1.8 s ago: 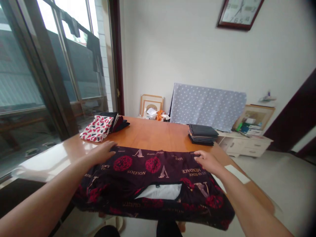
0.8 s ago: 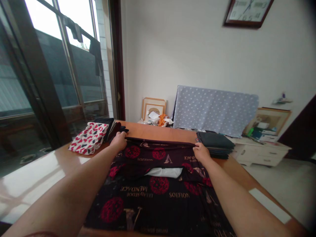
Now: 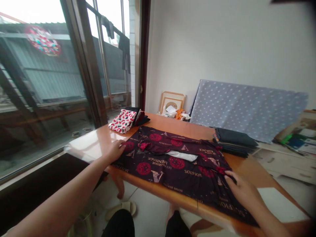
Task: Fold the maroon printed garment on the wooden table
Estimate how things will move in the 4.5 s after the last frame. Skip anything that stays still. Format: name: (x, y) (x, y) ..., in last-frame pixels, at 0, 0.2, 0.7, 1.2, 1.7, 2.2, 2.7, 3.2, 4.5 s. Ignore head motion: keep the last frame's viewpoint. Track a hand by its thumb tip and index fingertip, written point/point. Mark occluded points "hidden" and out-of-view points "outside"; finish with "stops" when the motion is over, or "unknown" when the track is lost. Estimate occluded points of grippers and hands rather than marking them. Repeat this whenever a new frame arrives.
left hand: (126, 149)/(126, 147) (122, 154)/(124, 152) (142, 148)/(142, 142) (141, 146)/(144, 146) unknown
right hand: (227, 177)/(225, 173) (228, 190)/(226, 183) (224, 172)/(221, 168) (210, 166)/(206, 162) (227, 181)/(223, 177) (214, 174)/(208, 168) (223, 174)/(218, 172) (226, 184)/(220, 180) (250, 195)/(245, 193)

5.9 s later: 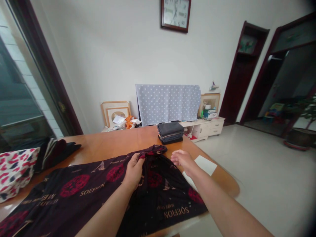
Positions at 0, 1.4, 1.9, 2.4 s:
maroon printed garment: (109, 194) (115, 188) (115, 189) (116, 186)
left hand: (147, 157)/(147, 155) (161, 178)/(163, 171) (158, 175)/(159, 177) (161, 176)/(163, 174)
right hand: (172, 155)/(171, 156) (162, 144)/(161, 143) (162, 149)/(162, 142) unknown

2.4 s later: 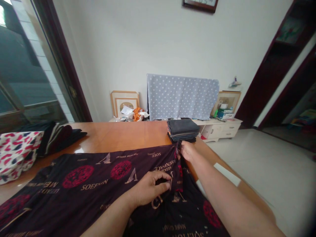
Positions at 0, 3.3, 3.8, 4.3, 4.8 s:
maroon printed garment: (116, 190) (120, 192) (98, 206) (107, 195) (103, 198)
left hand: (171, 186)/(173, 181) (31, 174)/(31, 176) outside unknown

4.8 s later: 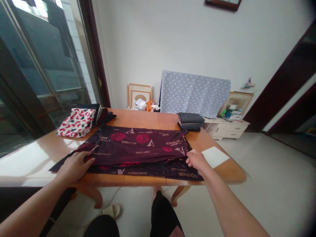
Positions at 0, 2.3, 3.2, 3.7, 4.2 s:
maroon printed garment: (139, 150) (138, 127) (139, 136) (137, 143) (144, 111)
left hand: (95, 157)/(91, 154) (78, 120)/(81, 118) (45, 102)/(53, 100) (57, 103)/(62, 103) (72, 101)/(78, 95)
right hand: (187, 153)/(188, 156) (190, 120)/(187, 118) (202, 115)/(199, 115) stops

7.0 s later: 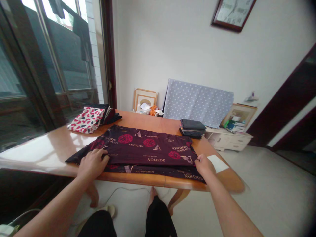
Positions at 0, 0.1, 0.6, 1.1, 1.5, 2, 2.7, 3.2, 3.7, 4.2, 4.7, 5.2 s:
left hand: (109, 155)/(108, 153) (108, 155)/(108, 153) (110, 155)/(107, 153) (127, 164)/(131, 159) (132, 167)/(135, 164) (136, 159)/(133, 164) (136, 154)/(134, 156) (136, 164)/(137, 162) (132, 162)/(137, 160) (117, 161)/(120, 160) (113, 164)/(110, 166) (111, 165)/(108, 156)
right hand: (197, 160)/(198, 160) (197, 161)/(197, 161) (189, 165)/(189, 164) (192, 168)/(191, 164) (191, 169)/(190, 167) (187, 168)/(187, 162) (177, 156)/(177, 155) (170, 160)/(170, 163) (177, 162)/(176, 165) (177, 170)/(175, 171) (181, 172)/(182, 175) (180, 175)/(178, 165)

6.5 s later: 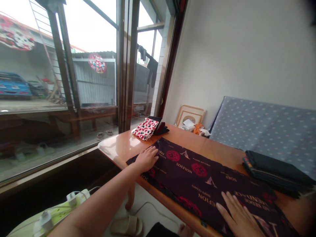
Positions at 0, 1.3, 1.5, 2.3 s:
maroon printed garment: (193, 180) (185, 178) (187, 177) (181, 177)
right hand: (232, 222)/(216, 207) (268, 222)/(263, 214) (276, 220)/(273, 211) (262, 180)/(262, 183)

